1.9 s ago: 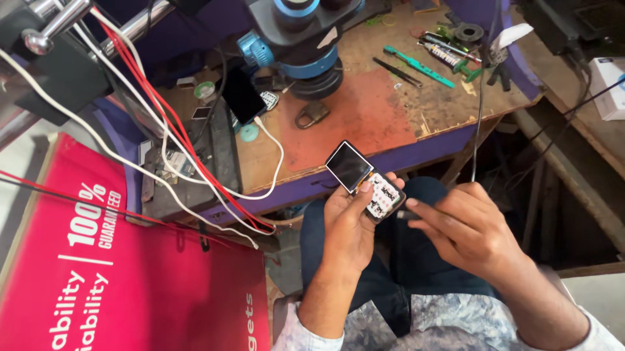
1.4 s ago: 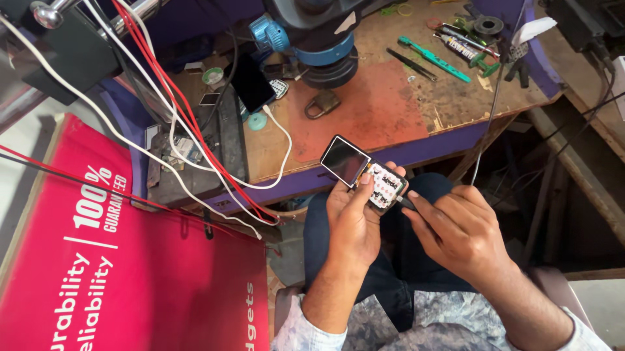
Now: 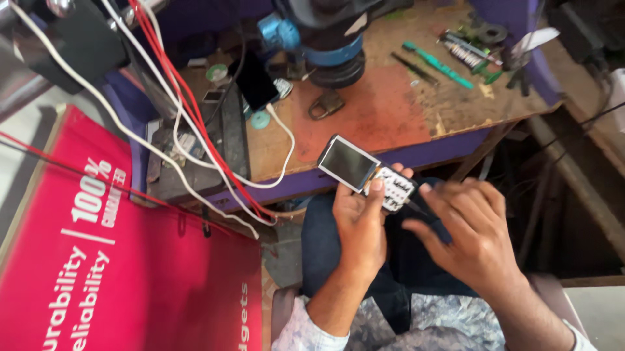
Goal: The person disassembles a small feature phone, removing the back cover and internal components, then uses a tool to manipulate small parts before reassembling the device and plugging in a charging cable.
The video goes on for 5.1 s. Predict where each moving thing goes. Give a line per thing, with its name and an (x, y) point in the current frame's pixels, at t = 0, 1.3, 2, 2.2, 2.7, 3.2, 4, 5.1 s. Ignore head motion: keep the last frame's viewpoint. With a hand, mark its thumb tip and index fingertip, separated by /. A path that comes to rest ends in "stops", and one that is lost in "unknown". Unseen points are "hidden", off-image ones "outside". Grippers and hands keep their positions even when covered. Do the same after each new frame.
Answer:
feature phone with exposed keypad: (366, 175) hidden (391, 172) (388, 176) (389, 178) (391, 180) (394, 180) (400, 183)
black charging cable: (420, 211) hidden (491, 161) (487, 156) (495, 139) (490, 140) (502, 150) (516, 155)
right hand: (416, 219)/(427, 192) (485, 224)/(485, 225) (480, 225)/(480, 226) (479, 230)/(483, 235) (476, 233)/(478, 233) (476, 233)/(481, 235) (445, 236)/(458, 218) (445, 225)/(457, 214)

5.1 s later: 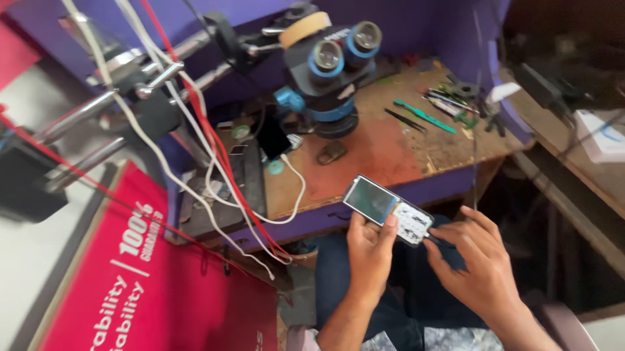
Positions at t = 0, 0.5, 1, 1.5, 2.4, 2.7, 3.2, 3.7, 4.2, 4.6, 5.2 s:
feature phone with exposed keypad: (389, 210) (389, 211) (390, 210) (389, 210) (377, 214) (381, 210) (386, 210) stops
black charging cable: (476, 180) (474, 175) (474, 177) (474, 175) (456, 183) (456, 179) (463, 180) (467, 178) (465, 177) (469, 170) (470, 169)
left hand: (390, 217)/(385, 202) (395, 220)/(385, 200) (397, 219)/(386, 199) (402, 222)/(385, 198) (396, 222)/(379, 207) (397, 224)/(383, 202) (399, 225)/(387, 202) stops
right hand: (429, 244)/(436, 233) (428, 246)/(441, 240) (428, 245)/(440, 240) (424, 247)/(435, 242) (407, 256)/(417, 253) (414, 248)/(425, 247) (421, 246)/(431, 243) (422, 244)/(433, 244) (426, 245)/(438, 248) (428, 250)/(440, 250) (427, 252)/(437, 250)

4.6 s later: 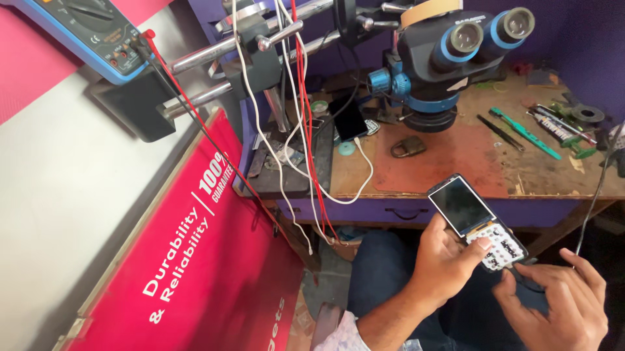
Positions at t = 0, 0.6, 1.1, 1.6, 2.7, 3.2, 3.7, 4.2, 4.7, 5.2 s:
feature phone with exposed keypad: (477, 222) (477, 225) (473, 222) (468, 222) (339, 191) (309, 187) (303, 186) stops
white charging cable: (344, 202) (344, 202) (344, 202) (344, 202) (344, 202) (368, 187) (370, 187) (372, 189) stops
left hand: (486, 240)/(475, 214) (487, 242)/(477, 218) (488, 239)/(476, 220) (481, 235)/(475, 222) (352, 195)/(341, 181) (319, 191)/(308, 176) (313, 190)/(305, 175) stops
right hand: (509, 275)/(526, 279) (508, 277)/(523, 279) (505, 272)/(520, 274) (504, 279)/(516, 275) (409, 190)/(416, 177) (349, 144)/(359, 142) (350, 136)/(362, 131) (356, 137)/(368, 134) stops

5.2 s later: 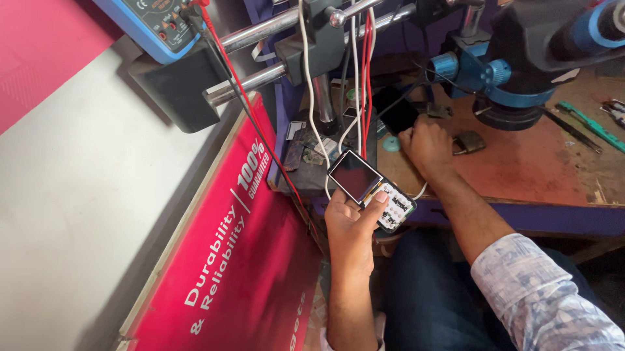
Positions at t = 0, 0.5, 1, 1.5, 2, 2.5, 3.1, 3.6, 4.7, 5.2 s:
feature phone with exposed keypad: (371, 191) (369, 187) (394, 196) (396, 194) (407, 196) (423, 198) (438, 210) (447, 215) (455, 214) (457, 213)
white charging cable: (421, 192) (419, 231) (428, 267) (431, 273) (444, 287) (433, 317) (424, 339) (430, 346) (431, 340) (435, 341)
left hand: (384, 195)/(372, 179) (385, 192)/(370, 176) (402, 199)/(395, 187) (415, 202)/(391, 180) (423, 207)/(398, 178) (436, 215)/(404, 167) (446, 227)/(405, 171) (455, 232)/(416, 170) (464, 233)/(424, 162) (465, 234)/(424, 162)
right hand: (409, 131)/(421, 129) (436, 204)/(445, 196) (446, 235)/(445, 234) (450, 236)/(447, 241) (474, 234)/(455, 230) (474, 209)/(499, 180) (474, 234)/(503, 198) (450, 265)/(468, 234) (448, 266)/(490, 247) (447, 267)/(484, 249)

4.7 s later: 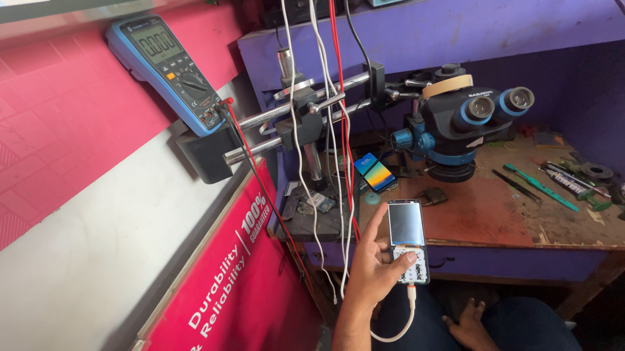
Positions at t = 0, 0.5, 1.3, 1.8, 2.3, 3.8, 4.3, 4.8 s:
feature phone with exposed keypad: (408, 243) (409, 242) (405, 241) (402, 236) (397, 237) (401, 240) stops
white charging cable: (387, 339) (389, 339) (392, 338) (398, 336) stops
left hand: (414, 257)/(383, 205) (415, 258)/(382, 204) (412, 253)/(377, 203) (410, 251)/(368, 202) (406, 250)/(362, 202) (409, 252)/(368, 204) stops
right hand: (437, 313)/(474, 292) (436, 314)/(470, 295) (433, 314)/(463, 300) (437, 313)/(464, 303) (437, 317)/(457, 316) (438, 316)/(455, 321) (439, 315)/(454, 317) (439, 308)/(444, 302)

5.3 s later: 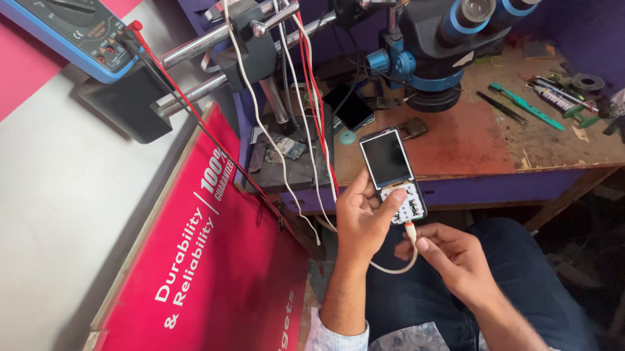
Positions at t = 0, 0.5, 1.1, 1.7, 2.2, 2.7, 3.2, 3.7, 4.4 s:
feature phone with exposed keypad: (393, 177) (401, 180) (409, 181) (428, 185) (419, 183) (402, 178) (407, 181) (406, 181) (404, 186)
white charging cable: (394, 271) (399, 277) (407, 274) (401, 280) (397, 284) (384, 279) (386, 272) (385, 269) (377, 278)
left hand: (403, 190)/(391, 159) (410, 195)/(401, 165) (417, 195)/(404, 170) (420, 204)/(418, 175) (423, 200)/(409, 169) (407, 193)/(395, 164) (410, 196)/(398, 166) (410, 197)/(397, 168) (402, 194)/(394, 170)
right hand: (423, 240)/(407, 239) (423, 239)/(413, 240) (424, 230)/(416, 228) (426, 227)/(419, 224) (439, 221)/(428, 222) (440, 205)/(462, 163) stops

